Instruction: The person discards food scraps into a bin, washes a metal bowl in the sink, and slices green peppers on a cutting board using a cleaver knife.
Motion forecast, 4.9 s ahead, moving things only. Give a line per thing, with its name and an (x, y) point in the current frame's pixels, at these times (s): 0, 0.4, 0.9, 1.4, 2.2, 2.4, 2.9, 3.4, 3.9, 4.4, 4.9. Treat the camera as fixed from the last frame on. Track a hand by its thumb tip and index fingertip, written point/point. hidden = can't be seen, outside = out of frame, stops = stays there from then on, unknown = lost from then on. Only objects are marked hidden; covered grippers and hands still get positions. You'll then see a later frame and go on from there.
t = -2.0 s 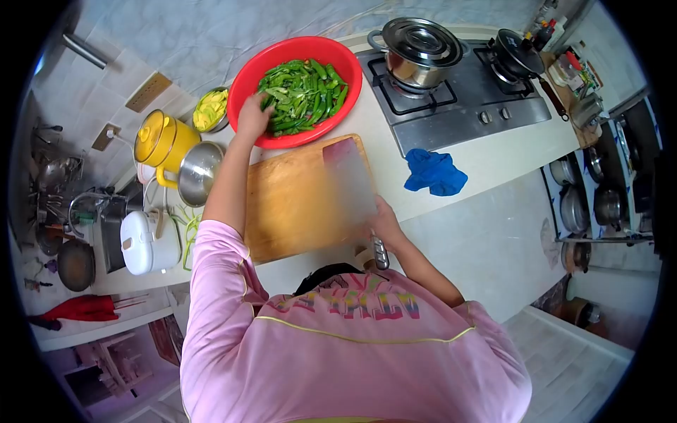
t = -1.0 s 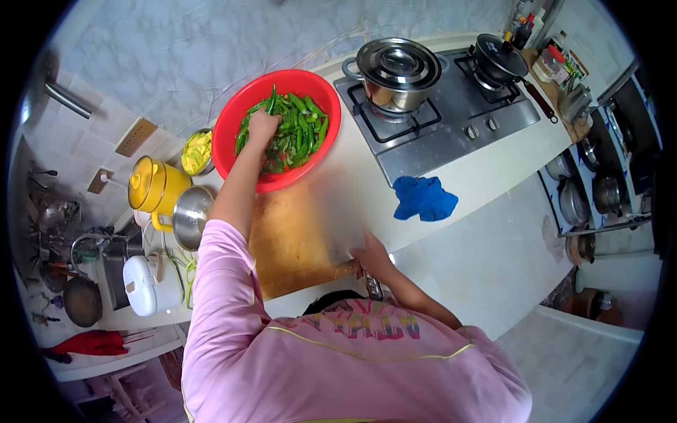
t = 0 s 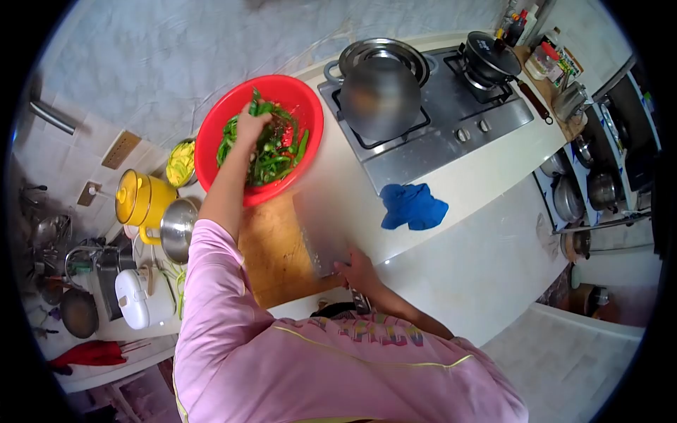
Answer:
steel cleaver: (322, 233) (321, 231) (340, 236) (290, 260) (242, 254) (261, 284) (258, 260) (319, 261) (341, 271) (325, 276) (329, 273)
bunch of green peppers: (255, 106) (229, 129) (208, 264) (202, 276) (201, 286) (198, 288) (197, 274) (251, 240) (243, 257) (248, 247) (246, 246)
single green pepper: hidden hidden hidden hidden hidden hidden hidden (242, 238) (229, 232) (229, 232) (254, 196)
left hand: (272, 115)/(263, 102) (242, 146)/(232, 125) (219, 273)/(206, 260) (213, 284)/(198, 272) (211, 295)/(197, 284) (208, 296)/(194, 285) (208, 283)/(193, 270) (246, 253)/(244, 226) (244, 289)/(231, 275) (249, 262)/(243, 257) (250, 199)/(237, 191)
right hand: (337, 263)/(340, 255) (338, 259)/(339, 245) (353, 263)/(358, 255) (305, 282)/(308, 273) (280, 254)/(269, 251) (296, 273)/(286, 273) (300, 259)/(290, 255) (342, 285)/(342, 277) (350, 295)/(353, 291) (335, 301)/(337, 298) (339, 300)/(342, 294)

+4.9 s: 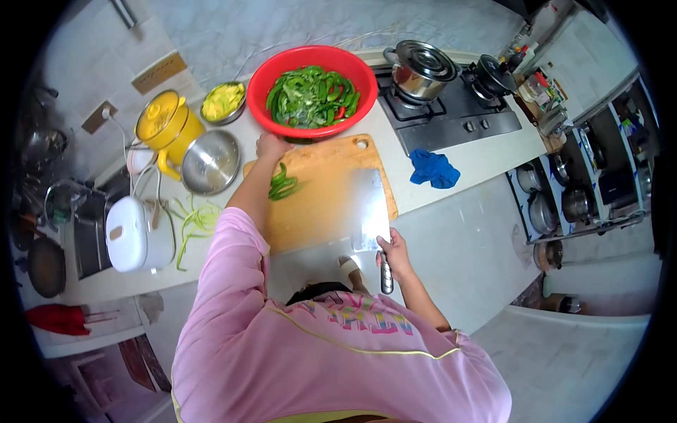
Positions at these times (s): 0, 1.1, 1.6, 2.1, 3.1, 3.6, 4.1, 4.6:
steel cleaver: (369, 211) (340, 217) (293, 241) (255, 289) outside outside (303, 416) (297, 411)
single green pepper: (297, 141) (310, 167) stops
left hand: (288, 145)/(275, 137) (298, 217)/(276, 200) (305, 219)/(280, 201) (261, 258)/(228, 258) (306, 422)/outside (305, 413)/outside (312, 412)/(317, 419) outside
right hand: (377, 238)/(378, 233) (352, 243)/(354, 238) (310, 264)/(312, 258) (293, 286)/(291, 281) (298, 420)/(299, 421) (298, 408)/(299, 408) (295, 402)/(297, 401) (296, 401)/(296, 401)

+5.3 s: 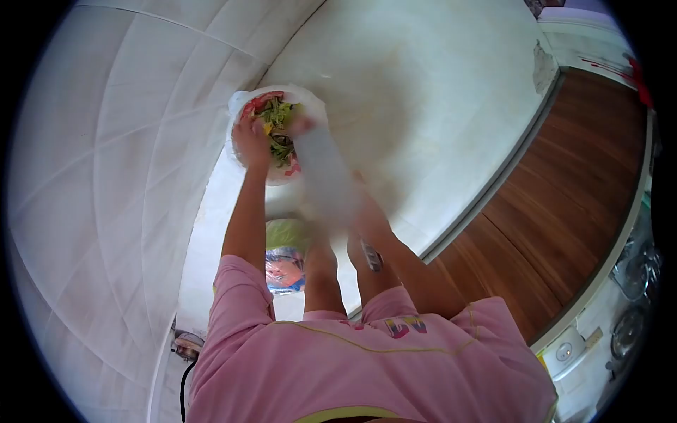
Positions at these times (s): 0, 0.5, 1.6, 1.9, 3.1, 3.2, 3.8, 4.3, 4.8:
steel cleaver: (326, 178) (409, 203) outside (430, 420) (443, 413) stops
empty stainless steel bowl: (513, 378) (513, 378) (513, 378) (513, 378) (536, 399) (569, 392) (644, 244) (636, 241) (632, 225)
dark scouring pad: hidden hidden hidden hidden hidden hidden (626, 270) (622, 261) (629, 240)
left hand: (261, 121)/(251, 118) (287, 136)/(268, 112) (491, 401)/(493, 395) (480, 402)/(485, 398) (549, 380)/(547, 375) (582, 375)/(578, 371) (649, 227)/(645, 221) (639, 227)/(635, 220) (633, 212)/(630, 207)
right hand: (352, 212)/(350, 201) (419, 260)/(420, 244) outside outside/(420, 422) (511, 397)/(505, 396) (546, 379)/(540, 378) (621, 271)/(619, 269) (623, 260)/(619, 259) (630, 237)/(626, 234)

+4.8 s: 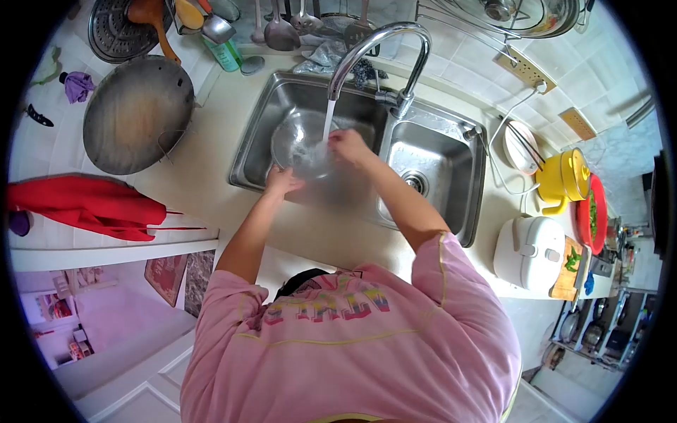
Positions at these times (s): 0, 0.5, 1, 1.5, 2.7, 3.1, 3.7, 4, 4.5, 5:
empty stainless steel bowl: (307, 145) (327, 148) (334, 144) (295, 143) (283, 129) (272, 137) (257, 156) (266, 152) (269, 141) (283, 137)
dark scouring pad: (332, 143) (323, 143) (315, 144) (307, 144) (340, 134) (338, 153) (322, 114) (366, 72) stops
left hand: (291, 166)/(290, 165) (296, 158)/(287, 154) (323, 126)/(313, 116) (286, 168)/(272, 150) (269, 162)/(263, 144) (248, 167)/(244, 134) (248, 188)/(229, 170) (256, 184)/(240, 166) (262, 173)/(245, 158) (276, 168)/(254, 150)
right hand: (325, 139)/(327, 136) (342, 156)/(352, 139) (355, 161)/(360, 138) (304, 129)/(302, 130) (311, 141)/(320, 135) (346, 153)/(346, 147) (338, 119)/(334, 111) (364, 74)/(369, 65) (373, 76)/(386, 70) (351, 98)/(352, 93)

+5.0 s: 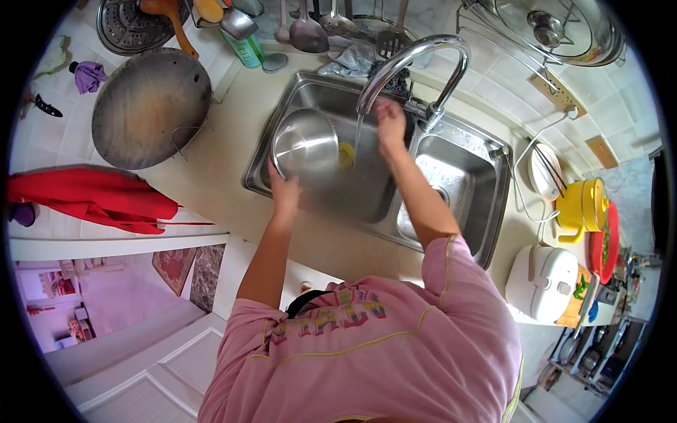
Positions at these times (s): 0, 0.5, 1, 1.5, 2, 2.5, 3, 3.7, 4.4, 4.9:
empty stainless steel bowl: (305, 145) (315, 150) (326, 151) (354, 138) (406, 139) (335, 152) (319, 142) (335, 163) (589, 297) (591, 269)
left hand: (295, 177)/(273, 155) (304, 182)/(284, 162) (306, 176)/(295, 158) (314, 149)/(325, 145) (347, 141)/(356, 140) (312, 167)/(300, 140) (280, 162)/(294, 134) (301, 163)/(289, 137) (562, 297)/(563, 289) (581, 272)/(577, 266)
right hand: (379, 107)/(380, 101) (363, 121)/(340, 124) (344, 132)/(350, 130) (379, 152)/(386, 135) (419, 173)/(441, 144) (385, 115)/(387, 98) (393, 131)/(394, 114) (429, 343)/(442, 332) (507, 396)/(515, 390) (539, 386)/(544, 382)

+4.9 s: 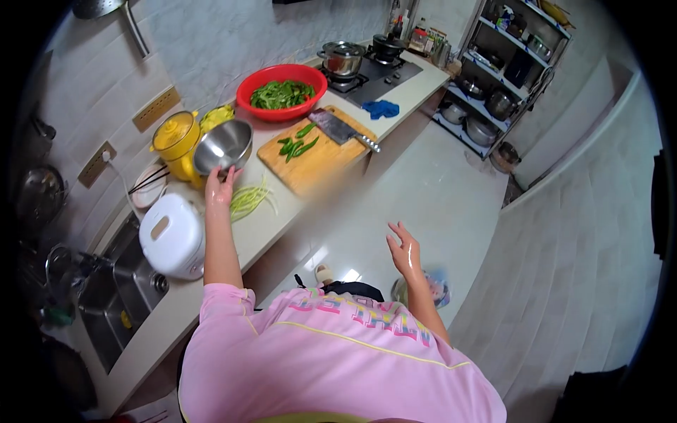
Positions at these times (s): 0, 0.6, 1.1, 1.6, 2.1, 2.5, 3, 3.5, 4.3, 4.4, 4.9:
steel cleaver: (334, 127) (333, 126) (329, 132) (353, 123) (338, 130) (337, 132) (332, 131) (327, 128) (333, 128) (337, 134) (321, 138)
single green pepper: (305, 130) (305, 130) (306, 129) (342, 143) (339, 141) stops
left hand: (217, 167)/(222, 167) (216, 173)/(219, 177) (306, 129)/(303, 124) (340, 140)/(343, 130) (341, 142)/(342, 134) stops
right hand: (389, 237)/(390, 224) (363, 141)/(365, 133) (351, 126)/(351, 126) (374, 121)/(371, 116) (367, 125)/(366, 123) (367, 126)/(366, 124) (362, 124)/(362, 121) (356, 125)/(356, 122) (362, 123)/(361, 121) (366, 127)/(365, 124) (353, 131)/(354, 129)

